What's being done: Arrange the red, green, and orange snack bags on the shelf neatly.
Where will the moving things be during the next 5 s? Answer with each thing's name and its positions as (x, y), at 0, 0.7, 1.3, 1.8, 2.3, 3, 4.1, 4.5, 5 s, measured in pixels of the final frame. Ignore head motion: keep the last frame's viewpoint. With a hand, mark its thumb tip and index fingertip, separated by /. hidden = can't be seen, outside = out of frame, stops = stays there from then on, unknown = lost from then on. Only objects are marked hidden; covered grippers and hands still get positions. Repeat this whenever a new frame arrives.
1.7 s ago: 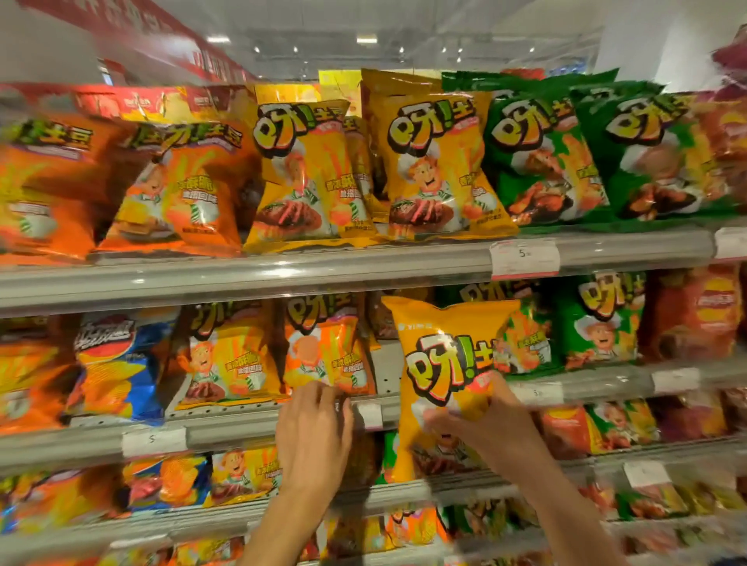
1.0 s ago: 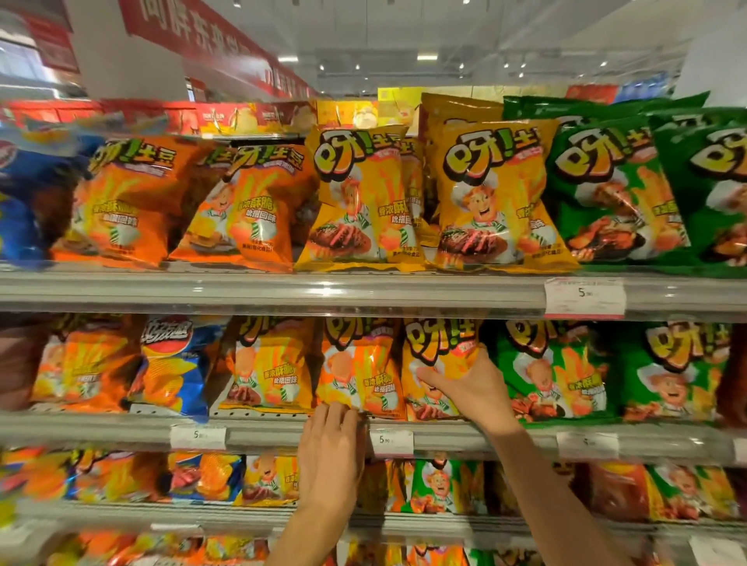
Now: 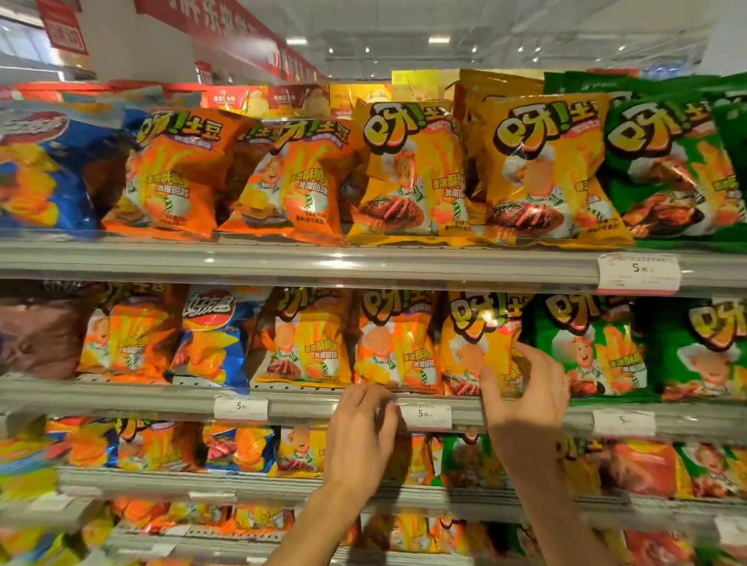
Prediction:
orange potato stick bag: (397, 342) (390, 340) (387, 343) (376, 340) (441, 377) (507, 399) (260, 336) (266, 335) (259, 336)
yellow potato stick bag: (303, 338) (308, 339) (312, 341) (299, 340) (355, 341) (396, 341) (388, 342) stops
left hand: (392, 402)/(393, 395) (297, 352)/(269, 331) (316, 345)/(298, 333) (301, 347)/(293, 331) (367, 352)/(328, 324) (419, 371)/(372, 331) (203, 389)/(197, 393) stops
right hand: (485, 365)/(513, 352) (375, 351)/(416, 332) (359, 341)/(388, 337) (348, 330)/(406, 324) (406, 402)/(443, 385) (473, 431)/(508, 421) (252, 337)/(307, 321) (268, 345)/(303, 330) (268, 348)/(309, 332)

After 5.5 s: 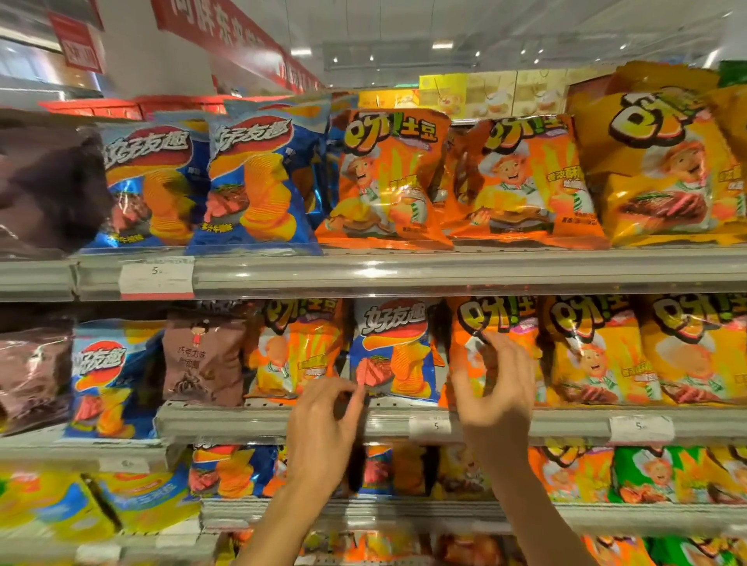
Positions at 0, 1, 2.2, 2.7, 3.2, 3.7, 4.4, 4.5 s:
blue chip bag: (394, 350) (382, 349) (528, 379) (517, 387) (341, 378) (291, 345) (290, 349) (285, 350)
orange potato stick bag: (296, 349) (303, 352) (376, 349) (402, 351) (415, 350) stops
left hand: (360, 392)/(359, 393) (302, 357)/(278, 333) (380, 350)/(356, 337) (405, 351)/(388, 341) (264, 411)/(258, 416) (240, 455)/(241, 436) (245, 433)/(246, 424) (251, 425)/(253, 406)
right hand: (461, 359)/(483, 337) (359, 351)/(411, 339) (495, 399)/(524, 379) (489, 414)/(520, 381) (322, 410)/(353, 368) (273, 353)/(322, 337) (274, 369)/(330, 343) (275, 371)/(333, 343)

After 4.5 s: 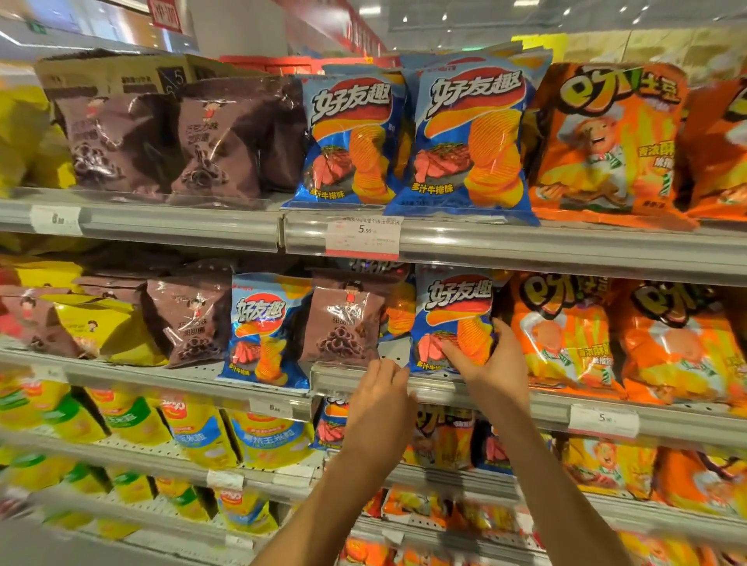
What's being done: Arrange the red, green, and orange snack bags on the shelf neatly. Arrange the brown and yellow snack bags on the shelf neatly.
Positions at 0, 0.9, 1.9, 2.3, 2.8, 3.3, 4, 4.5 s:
blue chip bag: (454, 321) (431, 311) stops
blue chip bag: (267, 329) (277, 328) (256, 313) (321, 316) (377, 318) (381, 317) (406, 323) (406, 323)
brown chocolate ring snack bag: (343, 326) (345, 322) (350, 310) (417, 323) (483, 363) (410, 355) (252, 331) (263, 341)
left hand: (413, 390)/(412, 372) (263, 358)/(238, 330) (243, 331)/(240, 324) (303, 322)/(289, 329) (366, 332)/(353, 316) (362, 347)/(348, 321) (204, 380)/(198, 376) (204, 385)/(198, 381)
right hand: (441, 340)/(489, 319) (320, 333)/(375, 302) (322, 320)/(357, 299) (385, 336)/(419, 310) (446, 376)/(477, 356) (376, 378)/(410, 349) (226, 350)/(268, 326) (234, 350)/(275, 340)

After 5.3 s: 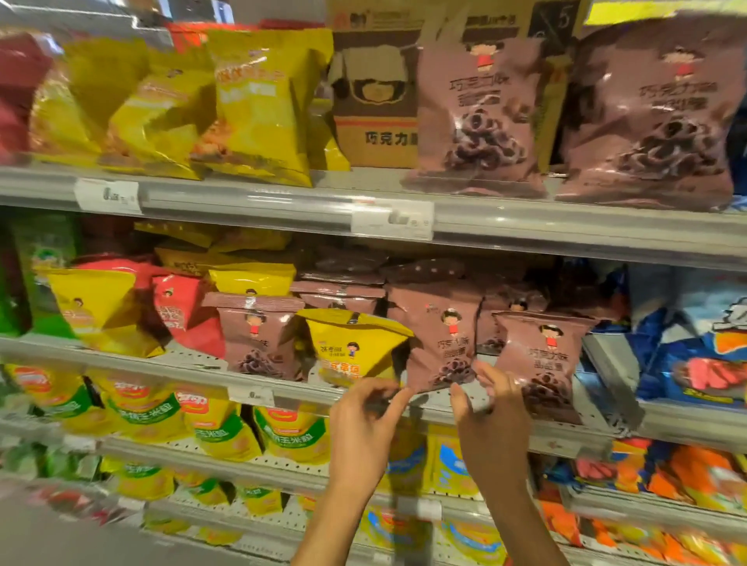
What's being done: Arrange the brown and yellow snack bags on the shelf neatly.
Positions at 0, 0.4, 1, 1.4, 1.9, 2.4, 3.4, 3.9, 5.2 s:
yellow noodle snack bag: (353, 347) (362, 349) (356, 343) (385, 340) (440, 384) (363, 393) (245, 325) (248, 329) (243, 333)
brown chocolate ring snack bag: (259, 336) (259, 336) (268, 332) (276, 330) (348, 347) (354, 351) stops
left hand: (410, 389)/(403, 391) (251, 365)/(234, 352) (278, 354)/(248, 323) (288, 349)/(260, 308) (352, 362)/(331, 326) (298, 358)/(294, 350) (183, 373)/(177, 367) (182, 364)/(176, 367) (104, 329)/(102, 305)
right hand: (455, 391)/(473, 365) (335, 383)/(378, 354) (328, 356)/(365, 321) (357, 352)/(390, 333) (409, 398)/(450, 367) (335, 410)/(374, 377) (233, 339)/(250, 320) (230, 348)/(271, 338) (163, 318)/(197, 301)

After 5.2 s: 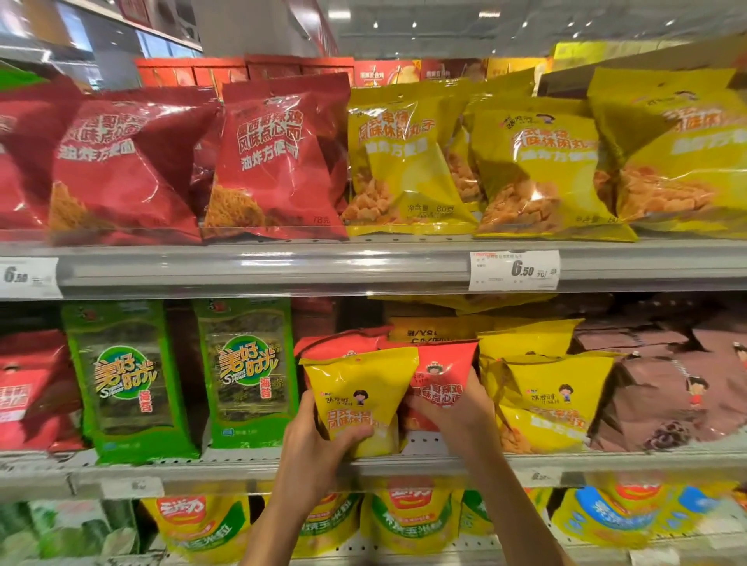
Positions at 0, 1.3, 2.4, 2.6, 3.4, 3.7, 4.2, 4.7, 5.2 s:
yellow noodle snack bag: (358, 400) (437, 373) (452, 397) stops
red noodle snack bag: (440, 385) (534, 468) (365, 407) (357, 395) (358, 406) (355, 410) (367, 413) stops
left hand: (373, 431)/(343, 399) (446, 398)/(434, 379) (293, 461)/(281, 466) (287, 465)/(276, 465) (286, 464)/(274, 473) (287, 464)/(275, 472) (200, 470)/(198, 467) (129, 469)/(130, 467) (132, 473)/(135, 461)
right hand: (404, 401)/(435, 373) (502, 477)/(527, 451) (336, 421)/(364, 394) (332, 408)/(356, 386) (334, 424)/(363, 395) (348, 444)/(373, 412) (321, 448)/(346, 438) (243, 401)/(286, 383) (245, 396)/(270, 378)

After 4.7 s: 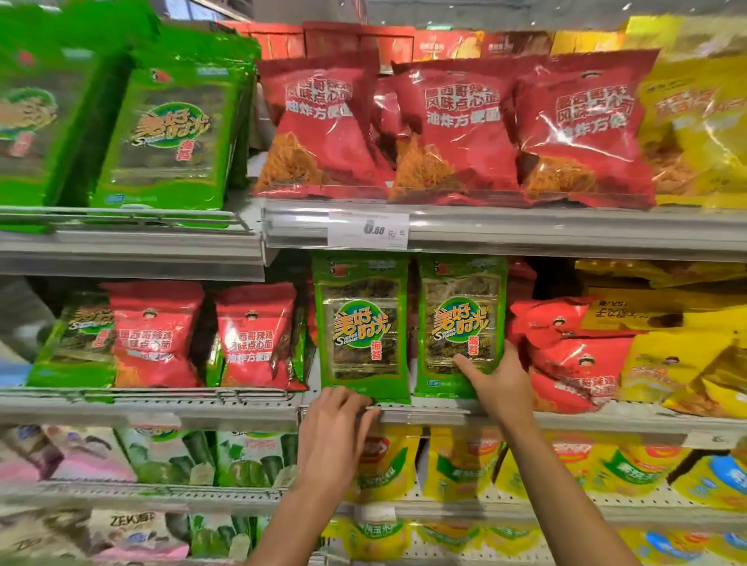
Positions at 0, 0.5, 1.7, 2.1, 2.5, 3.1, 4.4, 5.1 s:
green seaweed pack: (461, 327) (470, 332) (353, 382) (345, 399) (340, 398) (254, 351) (252, 321) (252, 321)
red noodle snack bag: (257, 336) (257, 336) (262, 336) (270, 335) (239, 342) (109, 408) (261, 374) (467, 336)
left hand: (377, 408)/(372, 407) (382, 412)/(373, 403) (275, 366)/(254, 346) (279, 357)/(266, 344) (249, 364)/(240, 342) (123, 440)/(114, 415) (277, 414)/(262, 378) (493, 365)/(450, 338)
right hand: (455, 357)/(482, 344) (467, 352)/(479, 338) (350, 410)/(362, 406) (339, 436)/(356, 424) (338, 429)/(352, 420) (245, 355)/(297, 344) (347, 392)/(348, 408) (505, 401)/(495, 423)

